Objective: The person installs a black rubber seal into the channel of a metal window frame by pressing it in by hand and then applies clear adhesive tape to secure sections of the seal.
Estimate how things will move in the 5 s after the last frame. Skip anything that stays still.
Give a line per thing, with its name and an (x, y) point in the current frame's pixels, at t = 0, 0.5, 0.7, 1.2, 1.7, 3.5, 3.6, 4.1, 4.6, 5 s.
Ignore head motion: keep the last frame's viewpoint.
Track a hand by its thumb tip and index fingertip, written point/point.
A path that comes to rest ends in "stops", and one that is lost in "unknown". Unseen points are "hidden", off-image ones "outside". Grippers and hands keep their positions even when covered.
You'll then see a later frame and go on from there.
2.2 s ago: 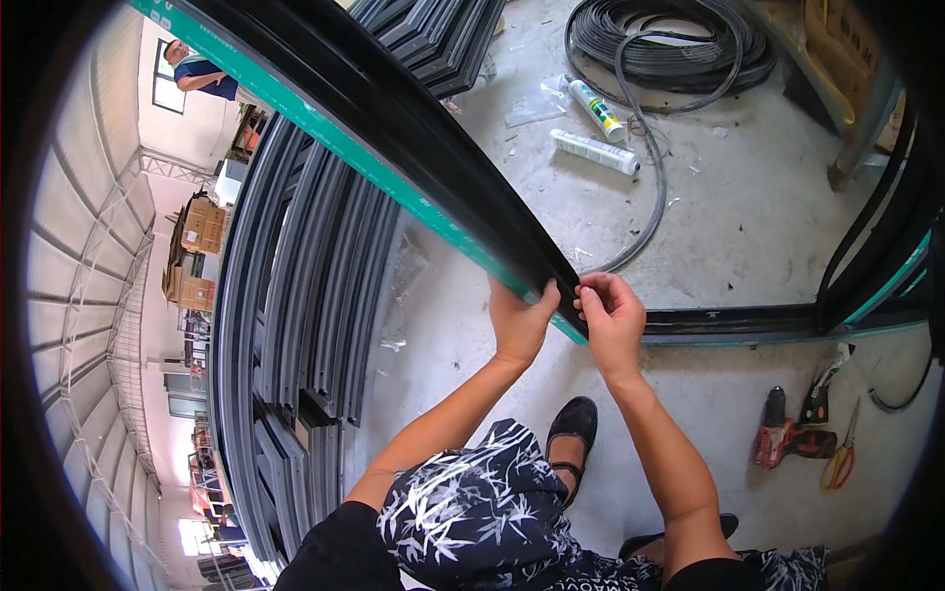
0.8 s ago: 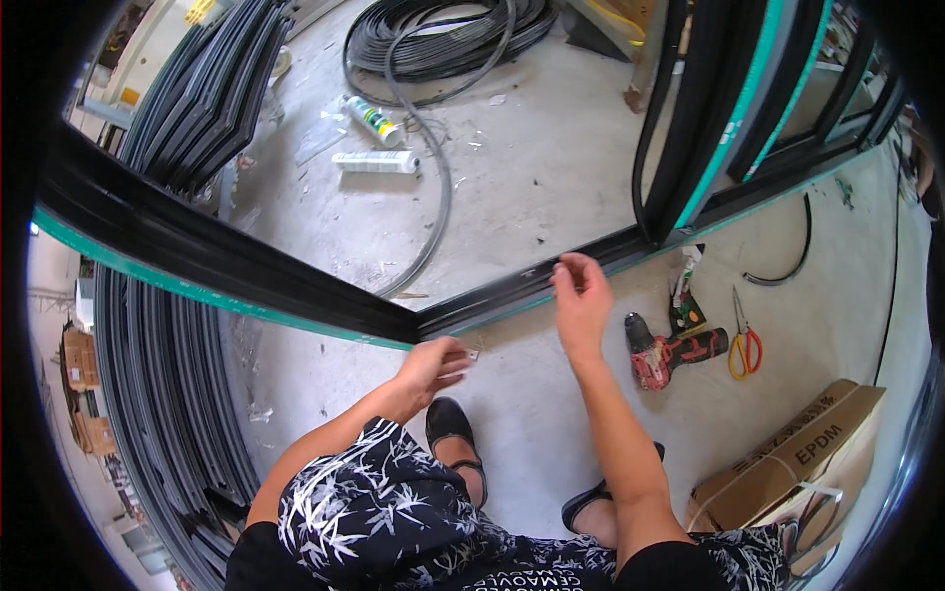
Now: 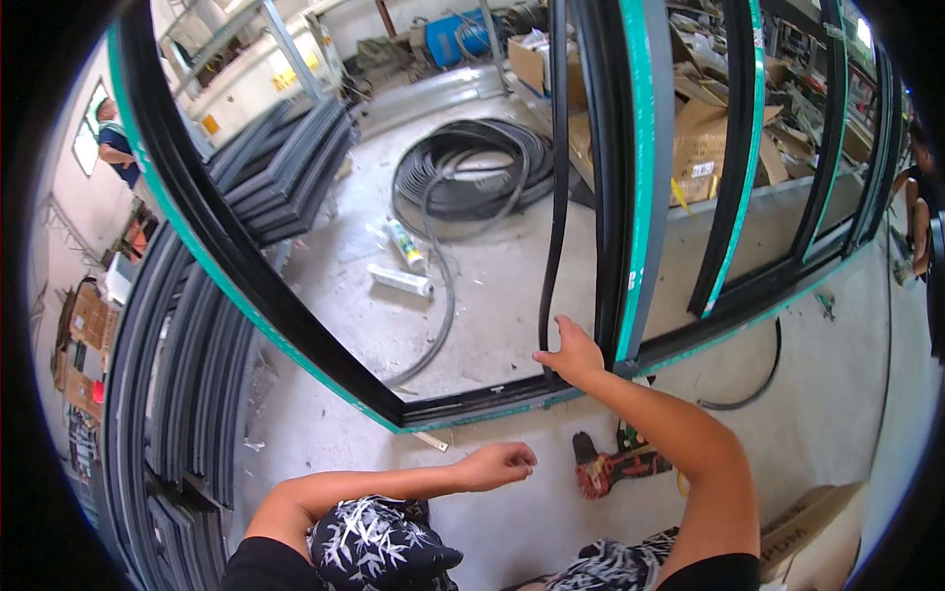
long black rubber seal strip: (560, 199) (581, 201) (599, 179) (605, 192) (579, 238) (557, 227) (560, 222) (561, 224) (555, 228) (545, 239)
left hand: (528, 470)/(531, 464) (613, 404)/(607, 392) (577, 288)/(558, 271) (609, 365)/(605, 357) (571, 354)/(570, 349) (600, 345)/(609, 337) (598, 346)/(606, 339) (598, 347)/(603, 342) (589, 349)/(593, 342) (584, 352)/(592, 346)
right hand: (538, 355)/(557, 326) (539, 361)/(549, 358) (563, 381)/(578, 380) (568, 408)/(583, 406) (585, 405)/(597, 391) (607, 367)/(641, 356) (606, 366)/(639, 356) (608, 368)/(640, 356) (606, 368)/(640, 354) (601, 374)/(643, 358)

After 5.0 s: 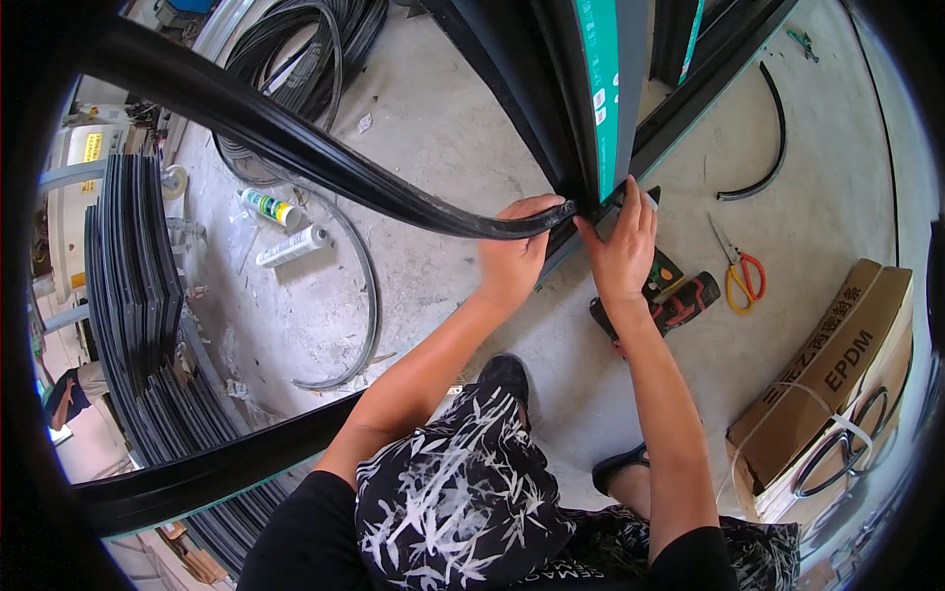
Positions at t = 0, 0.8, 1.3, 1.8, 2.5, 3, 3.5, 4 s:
long black rubber seal strip: (340, 167) (340, 148) (345, 165) (344, 160) (344, 155) (348, 139) (348, 136) (473, 103)
left hand: (548, 214)/(554, 202) (555, 201)/(556, 188) (554, 202)/(555, 191) (551, 202)/(556, 192) (548, 204)/(551, 197) (555, 194)/(558, 184) (558, 191)/(560, 183) (567, 205)/(570, 193)
right hand: (584, 219)/(631, 178) (585, 205)/(625, 178) (586, 207)/(626, 178) (586, 209)/(627, 179) (585, 213)/(628, 181) (584, 202)/(625, 178) (589, 203)/(624, 170) (626, 203)/(634, 171)

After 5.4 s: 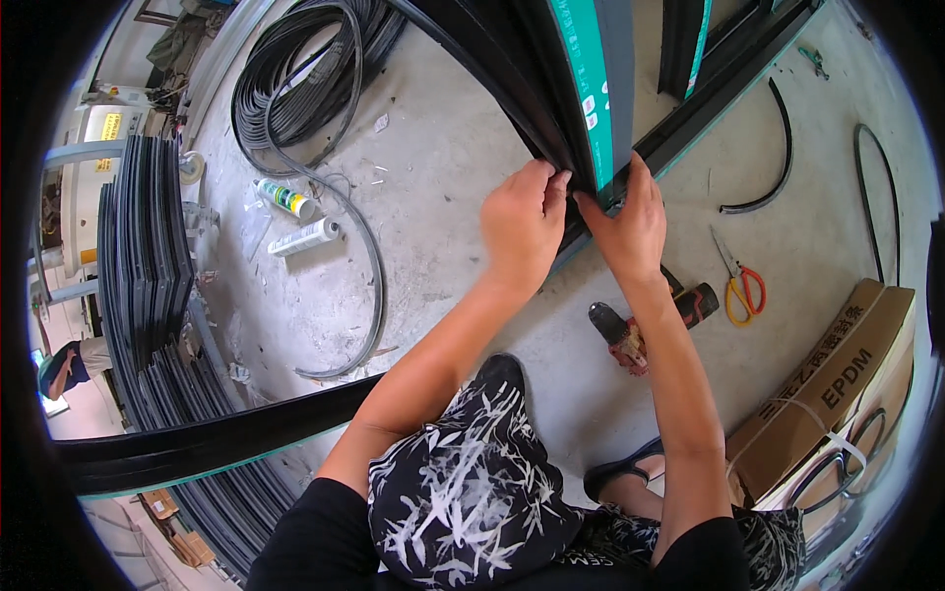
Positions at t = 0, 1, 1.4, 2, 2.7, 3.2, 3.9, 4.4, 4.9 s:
long black rubber seal strip: (495, 81) (522, 88) (512, 87) (519, 90) (500, 87) (498, 61) (434, 36) (434, 32) (448, 27)
left hand: (562, 177)/(552, 179) (570, 180)/(560, 185) (567, 175)/(563, 177) (569, 179)/(565, 178) (568, 193)/(566, 190) (559, 173)/(547, 178) (533, 136)/(538, 130) (535, 129)/(530, 129) (535, 126)/(523, 131)
right hand: (586, 193)/(626, 153) (592, 200)/(633, 152) (593, 209)/(635, 153) (590, 210)/(635, 161) (596, 213)/(632, 168) (590, 207)/(629, 161) (572, 175)/(634, 121) (560, 162)/(628, 106) (564, 139)/(630, 84)

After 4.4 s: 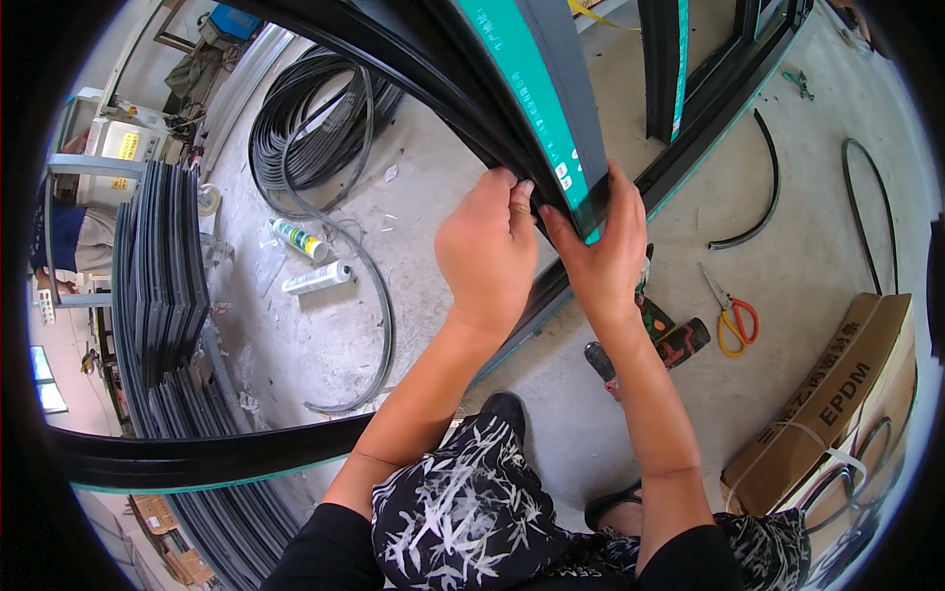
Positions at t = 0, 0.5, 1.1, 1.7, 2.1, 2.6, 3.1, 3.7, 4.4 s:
long black rubber seal strip: (436, 100) (447, 97) (466, 84) (480, 84) (487, 95) (487, 103) (496, 109) (513, 120) (500, 132)
left hand: (524, 187)/(519, 187) (523, 184)/(513, 189) (506, 151)/(488, 159) (510, 160)/(496, 162) (519, 170)/(505, 171) (519, 171)/(507, 174) (532, 196)/(520, 187) (559, 242)/(557, 231) (551, 233)/(548, 228)
right hand: (549, 214)/(607, 160) (549, 194)/(604, 141) (544, 175)/(608, 121) (569, 215)/(617, 165) (571, 245)/(625, 198) (554, 219)/(622, 178) (563, 233)/(627, 191) (572, 249)/(631, 209) (600, 263)/(636, 222)

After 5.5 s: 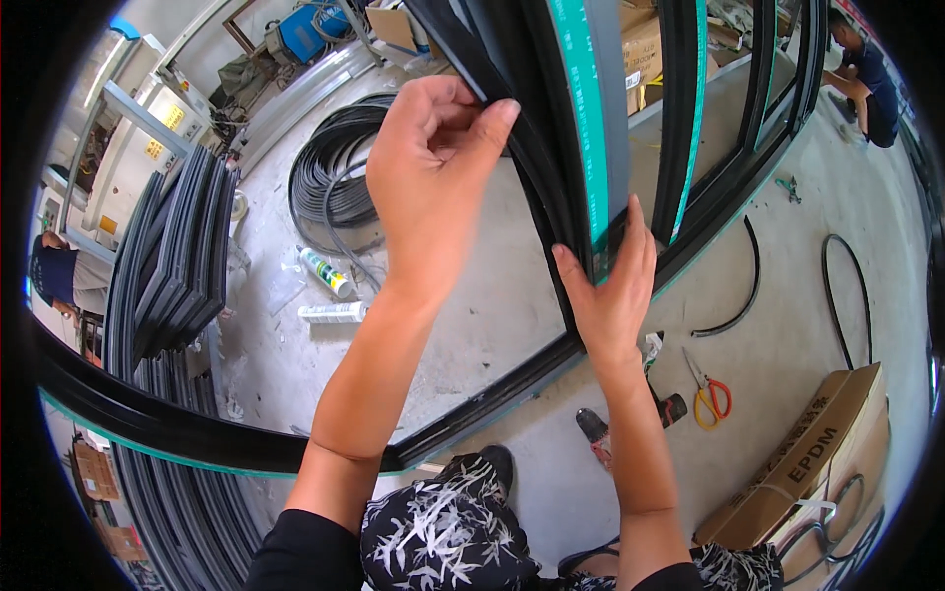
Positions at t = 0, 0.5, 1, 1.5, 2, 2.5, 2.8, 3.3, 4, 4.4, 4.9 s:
long black rubber seal strip: (517, 133) (507, 112) (510, 102) (505, 84) (512, 96) (521, 99) (519, 106) (522, 112) (479, 56) outside outside
left hand: (504, 110)/(481, 101) (495, 115)/(482, 98) (507, 105)/(487, 89) (513, 107)/(487, 99) (517, 107)/(495, 104) (515, 105)/(494, 103) (513, 107)/(492, 106) (515, 104)/(494, 106) (497, 80)/(477, 63) outside outside
right hand: (562, 253)/(638, 202) (562, 231)/(633, 178) (554, 190)/(632, 137) (552, 159)/(626, 105) (561, 180)/(630, 120) (572, 217)/(637, 160) (576, 234)/(635, 177) (577, 254)/(630, 197) (568, 198)/(628, 125) (504, 59)/outside (517, 52)/outside

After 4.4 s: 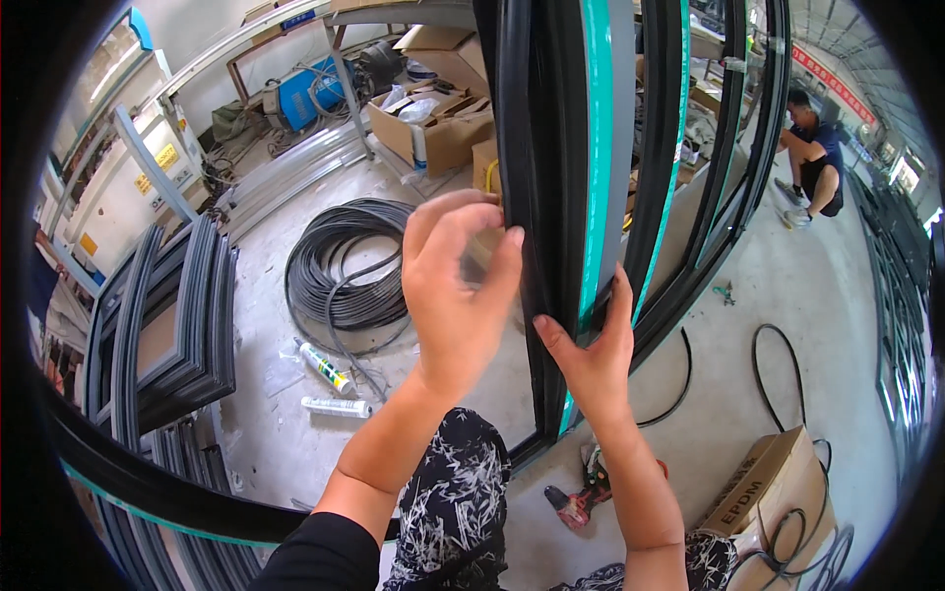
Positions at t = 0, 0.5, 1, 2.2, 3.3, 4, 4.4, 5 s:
long black rubber seal strip: (517, 207) (525, 196) (506, 192) (521, 200) (522, 253) (527, 268) (527, 273) (527, 256)
left hand: (508, 233)/(492, 219) (532, 238)/(525, 217) (518, 223)/(507, 217) (532, 229)/(519, 225) (540, 313)/(528, 312) stops
right hand: (542, 321)/(614, 259) (550, 319)/(606, 268) (539, 296)/(603, 246) (551, 259)/(617, 205) (552, 327)/(608, 270) (556, 350)/(604, 295) (556, 359)/(604, 309) (555, 372)/(598, 323)

